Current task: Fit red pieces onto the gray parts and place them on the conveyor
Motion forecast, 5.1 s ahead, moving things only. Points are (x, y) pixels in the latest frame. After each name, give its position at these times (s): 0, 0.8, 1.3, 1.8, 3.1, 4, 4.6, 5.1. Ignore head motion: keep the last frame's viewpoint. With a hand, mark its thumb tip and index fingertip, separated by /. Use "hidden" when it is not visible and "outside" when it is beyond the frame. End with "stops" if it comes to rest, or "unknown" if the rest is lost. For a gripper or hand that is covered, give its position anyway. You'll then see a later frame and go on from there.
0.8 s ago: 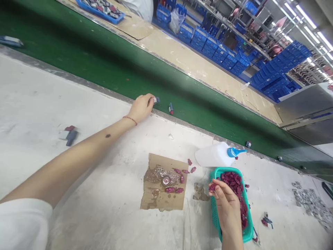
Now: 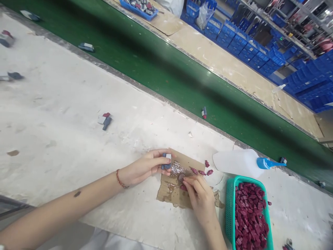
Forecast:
white glue bottle with blue nozzle: (242, 163) (242, 163) (242, 163) (242, 163) (252, 187) (201, 212) (229, 216) (244, 178)
gray plastic part: (166, 162) (174, 167) (175, 181) (174, 182) (174, 96) (202, 110) stops
gray plastic part: (86, 47) (86, 47) (86, 47) (86, 47) (86, 47) (147, 80) (149, 79) (135, 98)
small red plastic piece: (183, 181) (185, 179) (184, 180) (178, 182) (180, 96) (205, 108) stops
left hand: (174, 162)/(175, 158) (177, 170)/(182, 161) (177, 174)/(181, 186) (177, 176)/(172, 191) (175, 96)/(173, 90) (151, 84)/(155, 80) (153, 83)/(156, 80) (141, 103)/(143, 100)
right hand: (186, 180)/(181, 182) (190, 177)/(186, 179) (188, 175)/(187, 175) (183, 178)/(179, 180) (230, 176)/(261, 182) (208, 223)/(206, 202) (218, 212)/(236, 200) (233, 173)/(252, 176)

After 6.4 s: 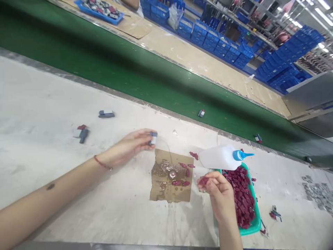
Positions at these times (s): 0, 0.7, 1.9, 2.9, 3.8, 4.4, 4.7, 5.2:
gray plastic part: (107, 114) (107, 114) (107, 114) (107, 114) (107, 114) (107, 114) (107, 114) (120, 123)
gray plastic part: (153, 138) (143, 155) (153, 158) (158, 163) (159, 173) (163, 147) (162, 106) (169, 105)
small red plastic piece: (203, 181) (168, 171) (175, 166) (173, 169) (167, 173) (170, 147) (168, 107) (174, 107)
left hand: (154, 137)/(156, 133) (163, 160)/(163, 151) (162, 160)/(168, 159) (166, 167)/(169, 169) (170, 175)/(165, 185) (165, 151)/(166, 147) (166, 110)/(168, 106) (126, 114)/(125, 102)
right hand: (206, 179)/(202, 178) (175, 170)/(176, 179) (182, 166)/(183, 168) (179, 171)/(180, 173) (170, 177)/(170, 182) (226, 178)/(221, 176) (228, 175)/(222, 172) (235, 178)/(231, 174)

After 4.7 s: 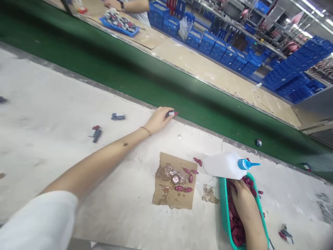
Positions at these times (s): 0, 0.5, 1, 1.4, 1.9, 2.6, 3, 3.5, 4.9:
gray plastic part: (118, 117) (129, 126) (141, 136) (162, 160) (161, 164) (160, 167) (164, 175) (165, 179) (165, 144)
gray plastic part: (170, 113) (248, 146) stops
small red plastic piece: hidden (235, 185) (192, 177) (176, 170) (167, 168) (177, 168) (179, 167) (166, 175) (174, 144)
left hand: (172, 116)/(174, 112) (135, 117)/(135, 106) (143, 130)/(145, 134) (169, 163)/(169, 162) (167, 167)/(167, 164) (165, 172)/(168, 166) (166, 180)/(173, 176) (168, 185)/(176, 180) (168, 146)/(169, 140)
right hand: (232, 185)/(226, 181) (239, 188)/(235, 184) (197, 172)/(192, 177) (183, 171)/(179, 174) (177, 170)/(173, 173) (183, 171)/(182, 173) (186, 172)/(187, 175) (179, 175)/(179, 176) (231, 193)/(229, 195)

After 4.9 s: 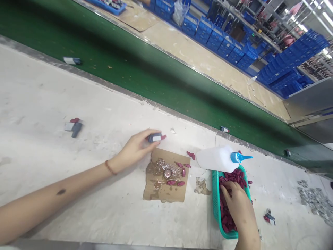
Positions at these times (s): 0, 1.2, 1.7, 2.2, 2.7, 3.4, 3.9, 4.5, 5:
gray plastic part: (155, 138) (241, 135) stops
gray plastic part: (72, 61) (102, 70) (148, 141) (148, 154) (148, 160) (151, 173) (147, 176) (156, 178) (162, 179)
small red plastic piece: (163, 137) (181, 105) stops
small red plastic piece: hidden (229, 203) (166, 176) (155, 169) (159, 164) (143, 166) (142, 172) (163, 177) (170, 180)
left hand: (159, 140)/(160, 133) (109, 73)/(108, 69) (159, 147)/(158, 145) (161, 162)/(165, 150) (158, 164)/(154, 175) (161, 180)/(157, 182) (160, 182)/(154, 185) (159, 181)/(163, 177) (159, 174)/(168, 168)
right hand: (224, 184)/(221, 186) (225, 191)/(220, 190) (174, 172)/(176, 176) (169, 170)/(169, 177) (174, 167)/(173, 174) (169, 170)/(169, 175) (167, 174)/(163, 178) (193, 186)/(189, 196) (223, 186)/(221, 189)

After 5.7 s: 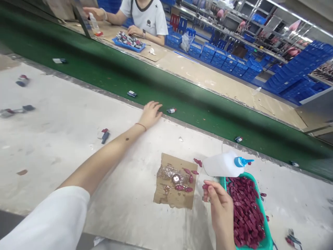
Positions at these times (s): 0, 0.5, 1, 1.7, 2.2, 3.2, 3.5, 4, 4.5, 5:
gray plastic part: (132, 94) (138, 97) (146, 109) (164, 164) (164, 169) (163, 171) (169, 173) (170, 131) (179, 115) (179, 115)
gray plastic part: (60, 61) (60, 61) (60, 61) (60, 61) (60, 61) (60, 61) (60, 61) (60, 61) (60, 61) (134, 91)
small red plastic piece: (206, 187) (174, 172) (171, 173) (179, 168) (171, 167) (168, 170) (175, 172) (176, 131) (183, 115) (183, 115)
small red plastic piece: hidden hidden hidden hidden hidden hidden hidden hidden (233, 198) (189, 174)
left hand: (163, 113)/(164, 107) (142, 100)/(142, 96) (150, 102)/(148, 111) (170, 171)/(171, 165) (170, 179)/(164, 173) (171, 181)/(163, 177) (173, 183)/(167, 177) (173, 136)/(173, 130) (158, 109)/(161, 104) (140, 97)/(140, 90)
right hand: (210, 185)/(204, 184) (179, 175)/(179, 182) (176, 176)/(175, 185) (186, 172)/(185, 173) (181, 177)/(179, 180) (174, 183)/(170, 186) (174, 188)/(171, 186) (238, 205)/(232, 203) (233, 196)/(230, 196) (192, 171)/(190, 177)

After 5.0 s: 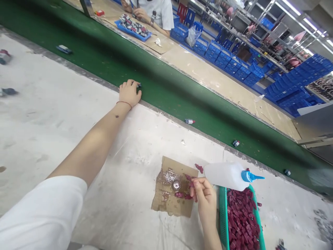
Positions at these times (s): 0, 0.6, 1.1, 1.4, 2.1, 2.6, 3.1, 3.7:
gray plastic part: (138, 87) (140, 86) (181, 151) (176, 174) (174, 179) (173, 180) (175, 189) (175, 194)
small red plastic piece: (191, 183) (176, 183) (185, 184) (189, 184) (180, 188) (177, 187) (182, 191) (181, 195)
left hand: (143, 92)/(142, 84) (142, 90)/(144, 86) (178, 148)/(176, 144) (179, 177)/(174, 169) (176, 182)/(177, 176) (176, 185)/(174, 178) (175, 197)/(180, 188) (171, 199)/(180, 191)
right hand: (195, 180)/(191, 186) (179, 182)/(178, 192) (190, 178)/(187, 184) (194, 178)/(189, 182) (186, 188)/(181, 190) (179, 189)/(176, 191) (186, 187)/(183, 194) (186, 190)/(181, 197)

